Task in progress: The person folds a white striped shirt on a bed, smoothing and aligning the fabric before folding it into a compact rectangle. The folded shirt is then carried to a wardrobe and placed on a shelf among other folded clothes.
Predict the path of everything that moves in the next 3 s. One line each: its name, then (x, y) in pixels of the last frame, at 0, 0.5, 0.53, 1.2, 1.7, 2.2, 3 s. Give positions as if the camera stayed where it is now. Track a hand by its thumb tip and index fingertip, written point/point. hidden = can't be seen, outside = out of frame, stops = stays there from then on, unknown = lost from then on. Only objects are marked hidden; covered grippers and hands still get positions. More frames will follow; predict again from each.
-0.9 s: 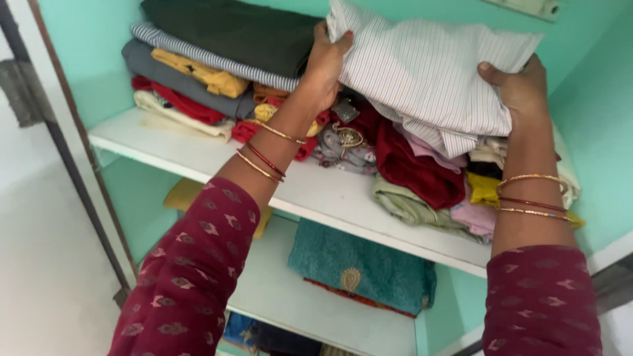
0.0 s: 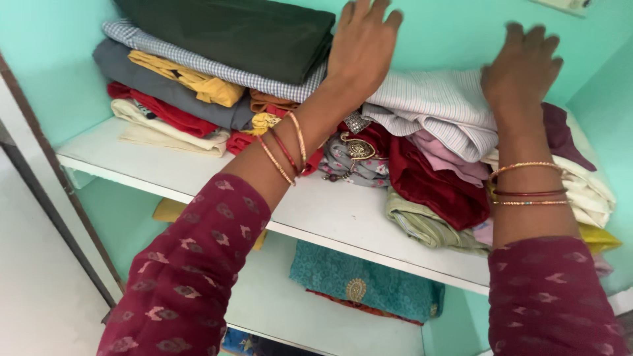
folded white striped shirt: (435, 103) (436, 97) (436, 98) (442, 95) (476, 103) (488, 122) (488, 122)
left hand: (381, 39)/(391, 19) (448, 85)/(408, 59) (449, 87)/(408, 58) (457, 100)/(416, 63) (478, 109)/(440, 69) (483, 144)/(474, 103) (385, 303)/(392, 236)
right hand: (485, 65)/(516, 22) (454, 81)/(459, 65) (454, 82)/(458, 66) (465, 93)/(468, 74) (501, 101)/(504, 84) (517, 174)/(527, 142) (435, 310)/(481, 271)

